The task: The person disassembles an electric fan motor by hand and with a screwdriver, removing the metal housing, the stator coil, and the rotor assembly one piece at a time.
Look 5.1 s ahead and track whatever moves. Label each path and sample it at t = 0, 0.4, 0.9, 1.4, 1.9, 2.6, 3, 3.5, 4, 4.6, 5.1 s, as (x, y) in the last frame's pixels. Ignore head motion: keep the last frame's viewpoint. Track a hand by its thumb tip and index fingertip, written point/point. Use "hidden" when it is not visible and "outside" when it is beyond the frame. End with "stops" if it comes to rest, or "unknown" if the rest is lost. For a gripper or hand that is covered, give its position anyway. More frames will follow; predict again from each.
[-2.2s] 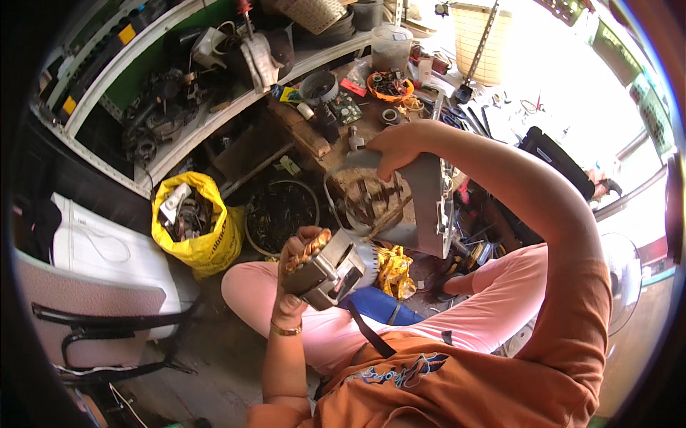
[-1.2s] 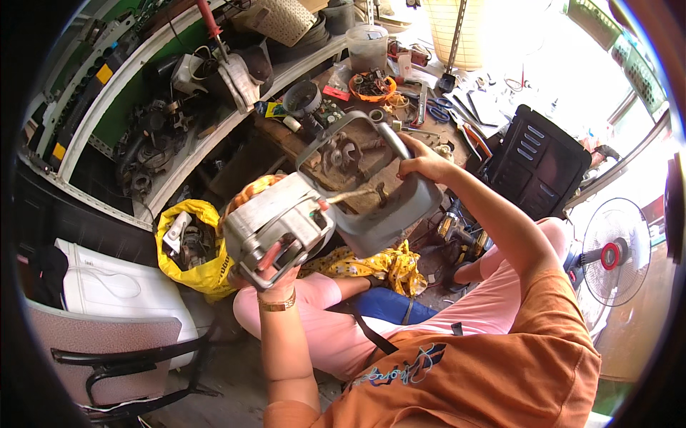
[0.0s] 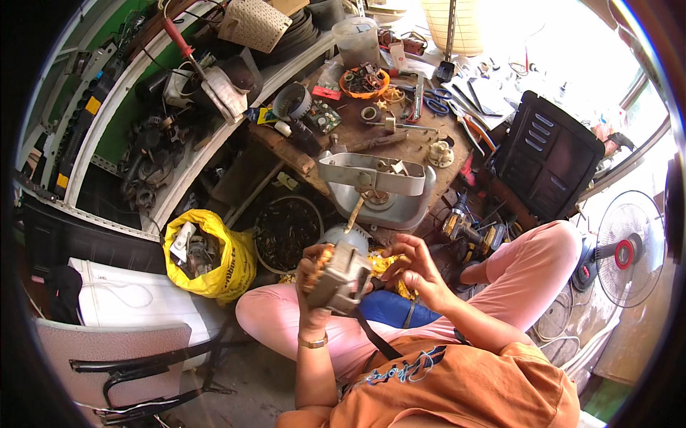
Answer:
motor stator with copper coil: (337, 278) (426, 299) (435, 291) (468, 269) (435, 294) (421, 261) (398, 265) (385, 266) (398, 271) (418, 254) (418, 248)
gray fan housing with square frame: (377, 187) (377, 187) (377, 187) (377, 187) (376, 184) (375, 176) (389, 178) (383, 171) (374, 173) (374, 172) (367, 168)
gray vented motor cover cup: (343, 242) (358, 261) (370, 266) (380, 255) (363, 220) (361, 204) (367, 201) (355, 203) (348, 207) (354, 197) (352, 189)
left hand: (339, 313)/(333, 261) (423, 330)/(419, 307) (353, 288)/(332, 248) (341, 266)/(366, 245) (330, 228)/(350, 224) (328, 185)/(355, 191) (356, 197)/(335, 148) (361, 219)/(348, 182) (361, 232)/(319, 183) (362, 215)/(328, 176) (340, 207)/(322, 168)
right hand: (404, 281)/(400, 236) (435, 291)/(413, 268) (454, 272)/(421, 255) (486, 257)/(458, 224) (444, 290)/(427, 261) (423, 257)/(413, 211) (396, 260)/(383, 237) (385, 261)/(370, 241) (400, 271)/(383, 246) (424, 248)/(406, 228) (428, 239)/(409, 223)

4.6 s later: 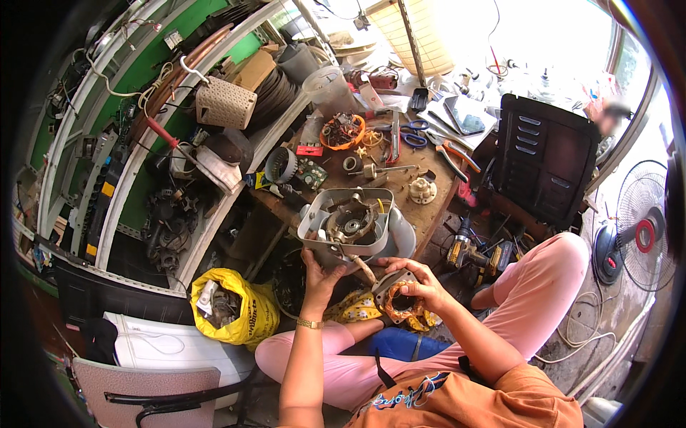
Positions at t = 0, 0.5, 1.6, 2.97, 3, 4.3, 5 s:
motor stator with copper coil: (400, 296) (401, 290) (408, 269) (427, 266) (427, 266) (421, 263) (426, 273)
gray fan housing with square frame: (352, 225) (350, 220) (356, 217) (363, 236) (362, 237) (355, 227) (351, 227)
gray vented motor cover cup: (334, 251) (338, 242) (343, 232) (357, 240) (356, 240) (348, 221) (344, 227)
left hand: (342, 268)/(314, 234) (327, 261)/(312, 225) (356, 264)/(334, 232) (338, 257)/(334, 232) (340, 258)/(335, 232) (360, 257)/(346, 219) (310, 233)/(312, 216)
right hand: (403, 291)/(387, 273) (407, 281)/(392, 267) (419, 256)/(400, 247) (437, 251)/(421, 241) (437, 251)/(420, 241) (439, 247)/(414, 239) (427, 264)/(398, 233)

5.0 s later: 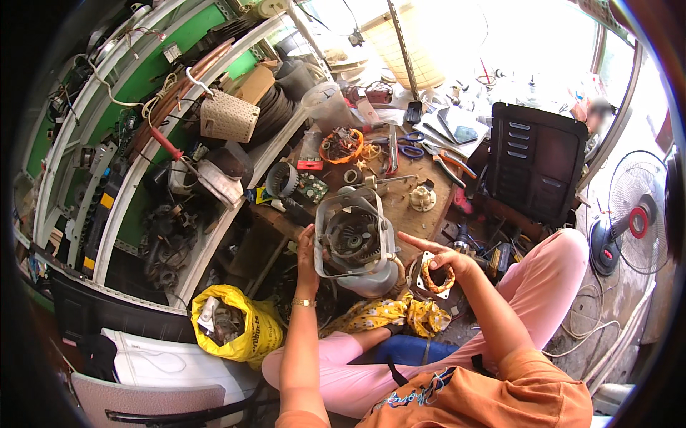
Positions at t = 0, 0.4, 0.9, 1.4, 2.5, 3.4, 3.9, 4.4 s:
motor stator with copper coil: (432, 276) (425, 273) (407, 279) (408, 256) (395, 243) (344, 240) stops
gray fan housing with square frame: (355, 238) (355, 238) (347, 241) (345, 239) (338, 243) (339, 240) stops
gray vented motor cover cup: (353, 235) (350, 237) (341, 245) (335, 245) (325, 307) stops
left hand: (314, 246)/(315, 229) (329, 231)/(329, 222) (322, 226)/(319, 215) (302, 263)/(312, 253) (293, 237)/(289, 229) (305, 244)/(316, 239) stops
right hand: (433, 267)/(401, 240) (414, 275)/(386, 241) (398, 280)/(371, 245) (400, 251)/(378, 240) (388, 229)/(378, 232) (365, 227)/(363, 225) (367, 224)/(364, 221) (366, 231)/(368, 225)

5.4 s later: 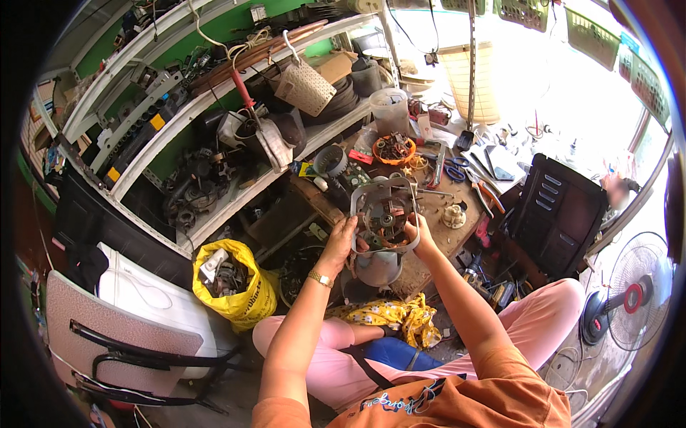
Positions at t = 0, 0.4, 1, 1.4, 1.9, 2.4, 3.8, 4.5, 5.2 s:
motor stator with copper coil: (388, 219) (384, 223) (387, 222) (384, 223) (375, 224) (363, 230) (315, 303) (345, 296) (368, 288)
gray fan housing with square frame: (384, 223) (378, 227) (380, 225) (378, 226) (373, 226) (365, 233) (419, 222) stops
gray vented motor cover cup: (358, 287) (358, 287) (358, 287) (358, 287) hidden hidden (358, 321) (350, 323) (358, 319)
left hand: (352, 217)/(361, 217) (346, 218)/(358, 219) (348, 218)/(361, 218) (347, 220)/(359, 222) (342, 216)/(350, 220) (341, 222)/(348, 220) (293, 305)/(304, 291) (328, 295)/(326, 280) (338, 287)/(355, 276)
right hand: (396, 223)/(393, 217) (392, 208)/(392, 206) (403, 207)/(404, 207) (388, 245)/(400, 206) (372, 244)/(372, 211) (361, 243)/(355, 214) (456, 177)/(450, 164) (387, 297)/(376, 284) (380, 282)/(380, 272)

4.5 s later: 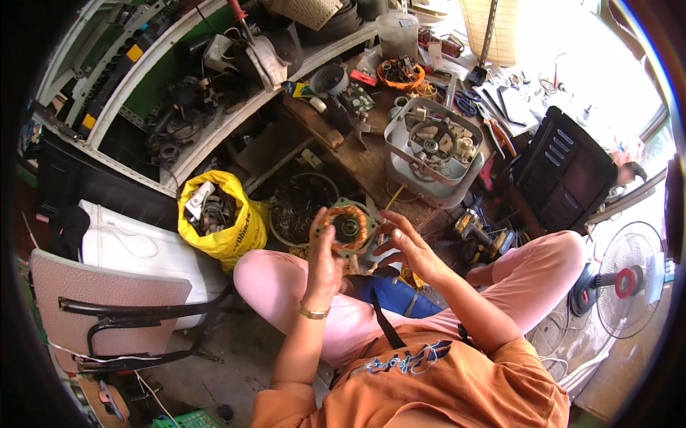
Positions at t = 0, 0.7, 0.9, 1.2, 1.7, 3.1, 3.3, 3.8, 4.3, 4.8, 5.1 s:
motor stator with copper coil: (348, 228) (374, 220) (378, 222) (372, 233) (331, 208) (351, 193) (348, 189) (341, 194) (340, 192) (349, 187) (346, 187)
gray vented motor cover cup: (356, 260) (366, 258) (369, 258) (373, 257) (381, 258) (366, 233) (361, 236) (361, 229) (371, 228) stops
small dark oil bottle: (338, 117) (338, 117) (338, 117) (338, 117) (338, 117) (338, 117) (338, 111) (379, 66) (459, 103) (430, 97) (423, 96)
left hand: (329, 227)/(326, 209) (341, 217)/(359, 205) (333, 217)/(366, 209) (338, 230)/(374, 221) (302, 205)/(337, 192) (331, 192)/(347, 189) (330, 192)/(339, 185) (318, 195)/(336, 189) (317, 188)/(339, 187) (324, 183)/(346, 184) (323, 181)/(344, 182)
right hand: (397, 231)/(383, 216) (388, 213)/(387, 202) (389, 219)/(388, 197) (383, 227)/(392, 194) (436, 180)/(430, 156) (356, 120)/(362, 110) (343, 134)/(357, 113) (399, 77)/(393, 61) (472, 110)/(460, 98) (440, 91)/(426, 88) (424, 89)/(413, 89)

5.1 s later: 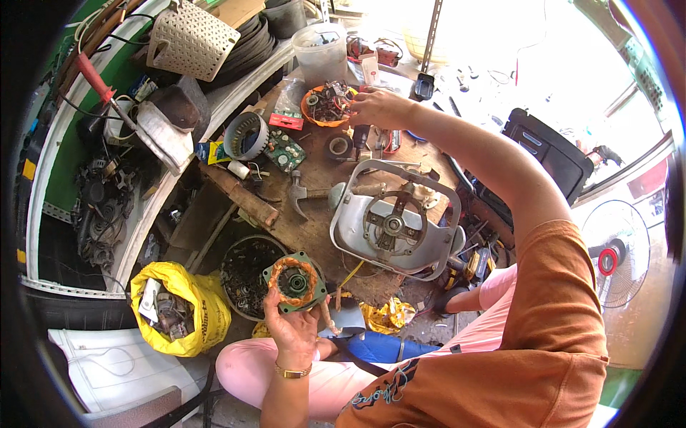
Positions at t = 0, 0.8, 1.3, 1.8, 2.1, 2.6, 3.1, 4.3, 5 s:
motor stator with copper coil: (295, 282) (298, 280) (301, 280) (306, 279) (312, 272) (330, 300) (332, 308) (334, 315) (339, 315)
gray vented motor cover cup: (342, 320) (342, 320) (339, 317) (335, 323) (334, 336) hidden hidden hidden hidden
small dark oil bottle: (361, 134) (366, 131) (317, 157) stops
metal rotor with shaft: hidden hidden hidden hidden hidden (379, 264) (293, 356) (298, 356) (317, 344)
left hand: (267, 288)/(290, 273) (270, 287)/(291, 271) (276, 288)/(294, 272) (284, 285)/(300, 268) (286, 282)/(301, 263) (309, 306)/(319, 285) (308, 314)/(321, 290) (306, 320)/(328, 292) (311, 317)/(333, 296)
right hand: (360, 120)/(347, 123) (370, 118)/(356, 116) (333, 163)/(320, 144) (394, 161)/(392, 164) (424, 133)/(418, 131) (547, 153)/(502, 147) (337, 336)/(330, 333) (339, 344)/(324, 330) (349, 333)/(328, 329)

